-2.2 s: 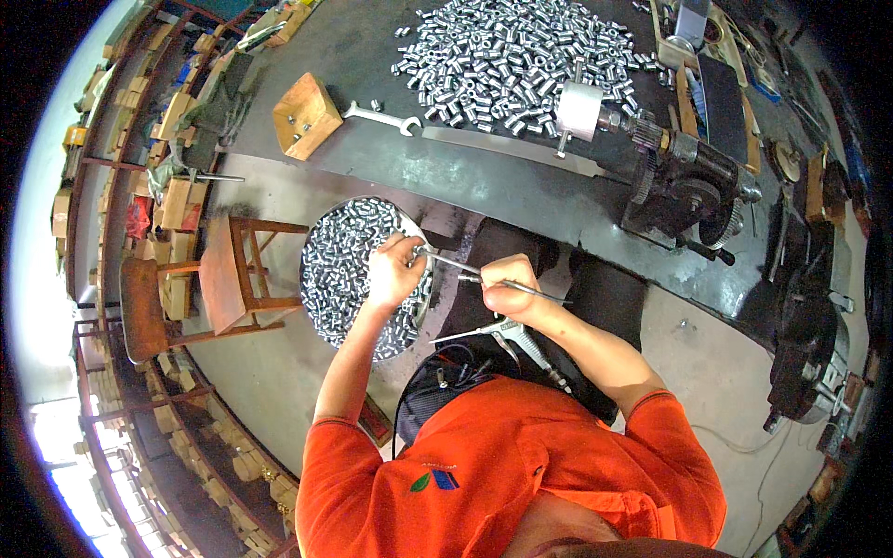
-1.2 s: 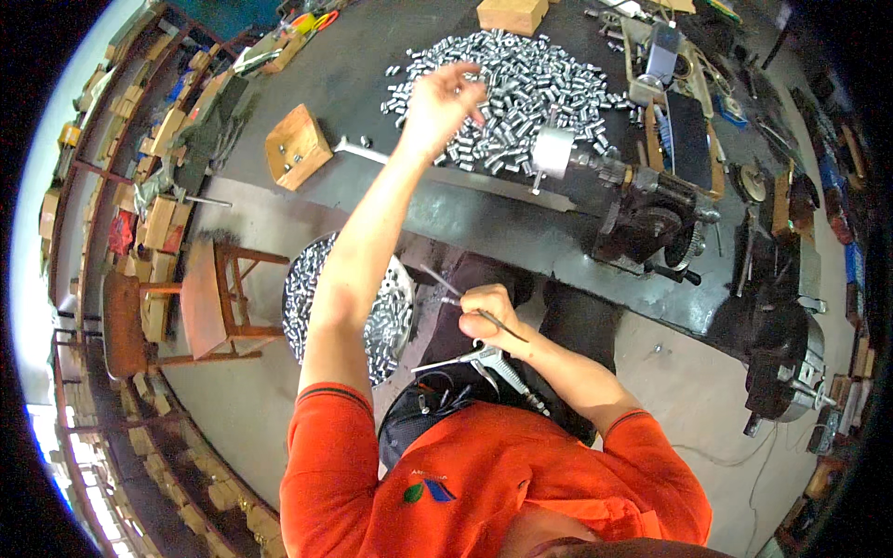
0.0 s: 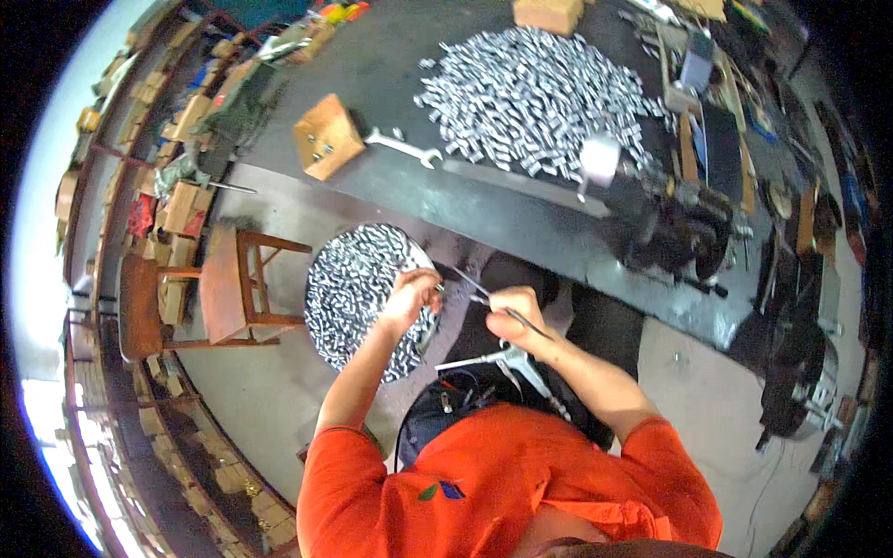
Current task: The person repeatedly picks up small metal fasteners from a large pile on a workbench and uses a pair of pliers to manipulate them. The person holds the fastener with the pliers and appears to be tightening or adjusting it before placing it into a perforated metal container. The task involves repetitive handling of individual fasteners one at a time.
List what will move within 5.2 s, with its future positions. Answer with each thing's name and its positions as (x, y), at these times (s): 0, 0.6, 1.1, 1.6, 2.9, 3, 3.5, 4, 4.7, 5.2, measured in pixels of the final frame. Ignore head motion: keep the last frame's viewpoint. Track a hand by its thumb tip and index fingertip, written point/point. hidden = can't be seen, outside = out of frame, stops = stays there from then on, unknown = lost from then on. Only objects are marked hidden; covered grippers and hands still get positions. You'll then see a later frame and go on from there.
small silver fastener: (438, 287) (477, 296) (456, 280) (431, 276) (499, 202) (528, 148) hidden hidden hidden hidden
small silver fastener: hidden hidden hidden hidden hidden hidden hidden (411, 285) (438, 279) (477, 290)
left hand: (433, 280)/(439, 282) (470, 296)/(477, 288) (457, 289)/(460, 277) (433, 281)/(435, 271) (500, 204)/(500, 188) (528, 154)/(530, 135) (409, 255)/(410, 243) (418, 287)/(414, 285) (420, 268)/(424, 263) (468, 290)/(475, 281)

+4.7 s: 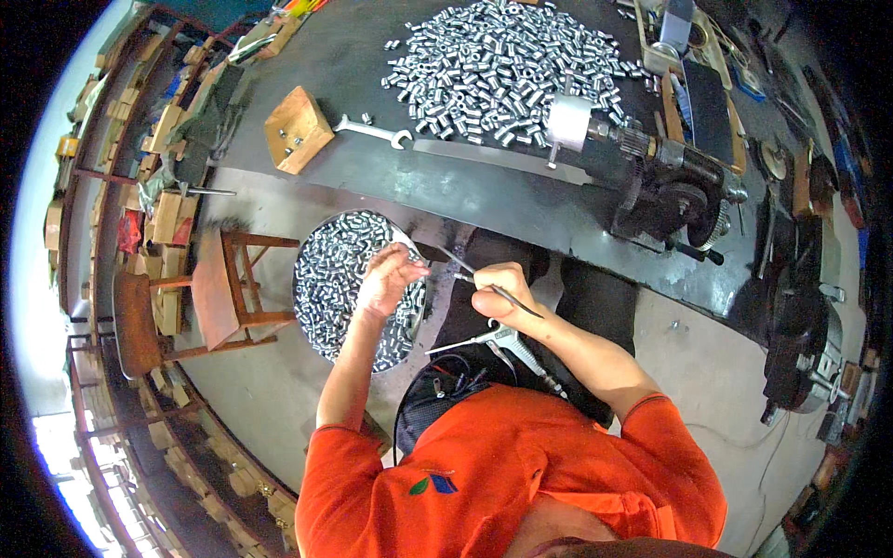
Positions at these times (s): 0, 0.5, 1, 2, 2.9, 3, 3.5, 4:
thin metal file with short gauge pin: (491, 285) (490, 283) (490, 284) (514, 288) (509, 328) (502, 323) (567, 334) (556, 314)
small silver fastener: (420, 262) (458, 270) (456, 270) (466, 276) (431, 287) (441, 295) (503, 165) hidden
left hand: (400, 253)/(405, 247) (449, 272)/(455, 261) (459, 261)/(458, 275) (467, 275)/(473, 268) (438, 295)/(433, 280) (450, 303)/(447, 288) (507, 179)/(500, 158) (512, 288)/(520, 291)
right hand: (478, 297)/(498, 294) (476, 293)/(494, 291) (475, 297)/(498, 290) (478, 297)/(496, 306) (492, 346)/(505, 353) (481, 342)/(496, 346) (550, 348)/(577, 353) (517, 321)/(546, 325)

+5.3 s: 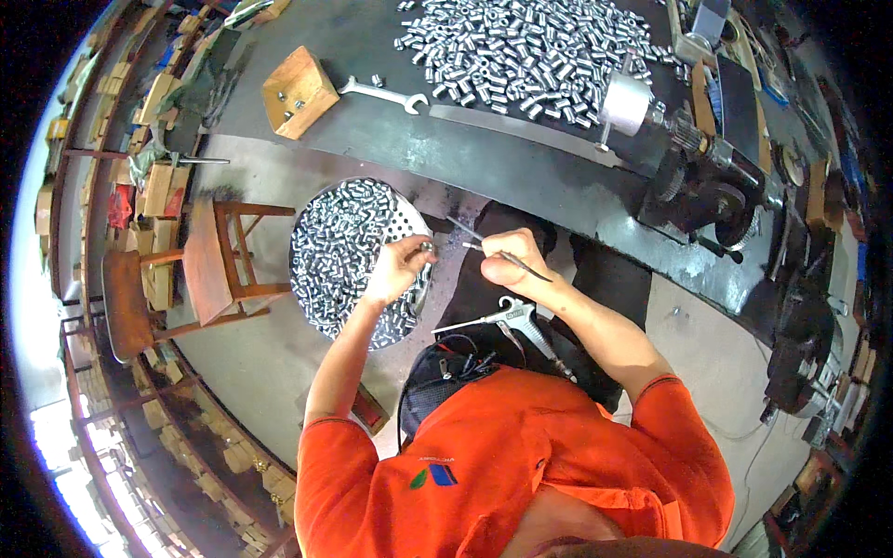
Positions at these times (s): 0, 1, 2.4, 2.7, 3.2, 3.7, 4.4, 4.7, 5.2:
thin metal file with short gauge pin: (500, 252) (499, 259) (511, 254) (513, 266) (520, 244) (537, 247) (518, 246) (512, 248) (508, 257)
small silver fastener: (427, 247) (469, 251) (436, 234) (434, 216) hidden hidden hidden hidden hidden
small silver fastener: hidden hidden hidden hidden hidden hidden hidden (402, 230) (446, 247)
left hand: (428, 255)/(429, 245) (467, 243)/(466, 265) (441, 241)/(443, 226) (439, 227)/(438, 212) (515, 67)/(512, 40) (492, 236)/(499, 236) (393, 246)/(394, 246) (408, 237)/(399, 236) (433, 240)/(449, 240)
right hand: (488, 265)/(507, 263) (484, 277)/(503, 270) (493, 270)/(510, 273) (502, 286)/(526, 276) (507, 260)/(523, 262) (506, 256)/(522, 265) (506, 260)/(520, 266) (500, 263)/(518, 263) (496, 272)/(517, 271)

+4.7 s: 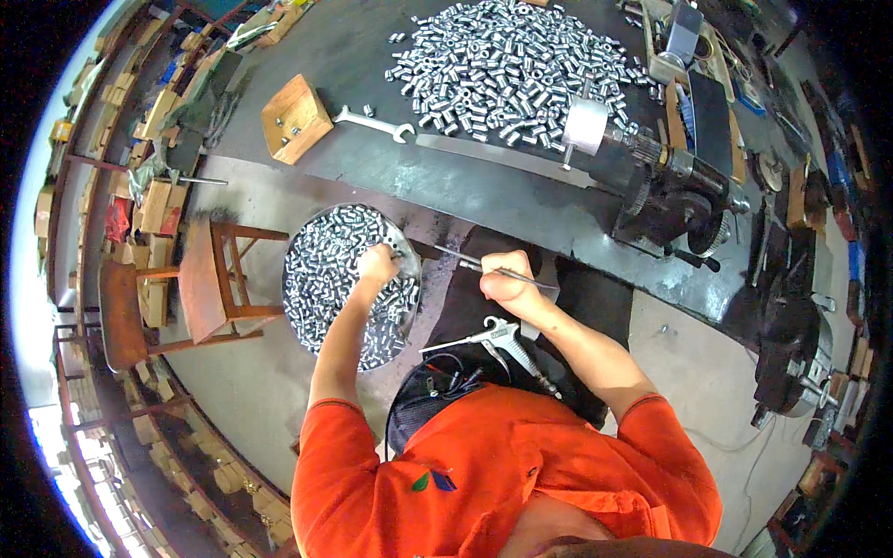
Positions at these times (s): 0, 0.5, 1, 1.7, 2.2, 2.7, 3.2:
small silver fastener: (393, 254) (434, 268) (460, 268) (414, 257) (395, 250) hidden hidden
left hand: (399, 261)/(391, 260) (422, 261)/(437, 262) (458, 274)/(463, 260) (415, 262)/(418, 249) (405, 254)/(403, 241) (531, 89)/(529, 71) (370, 271)/(370, 263)
right hand: (485, 283)/(503, 283) (481, 291)/(501, 291) (478, 288)/(496, 288) (485, 296)/(503, 296) (483, 302)/(506, 292) (480, 288)/(500, 286) (479, 294)/(505, 289)

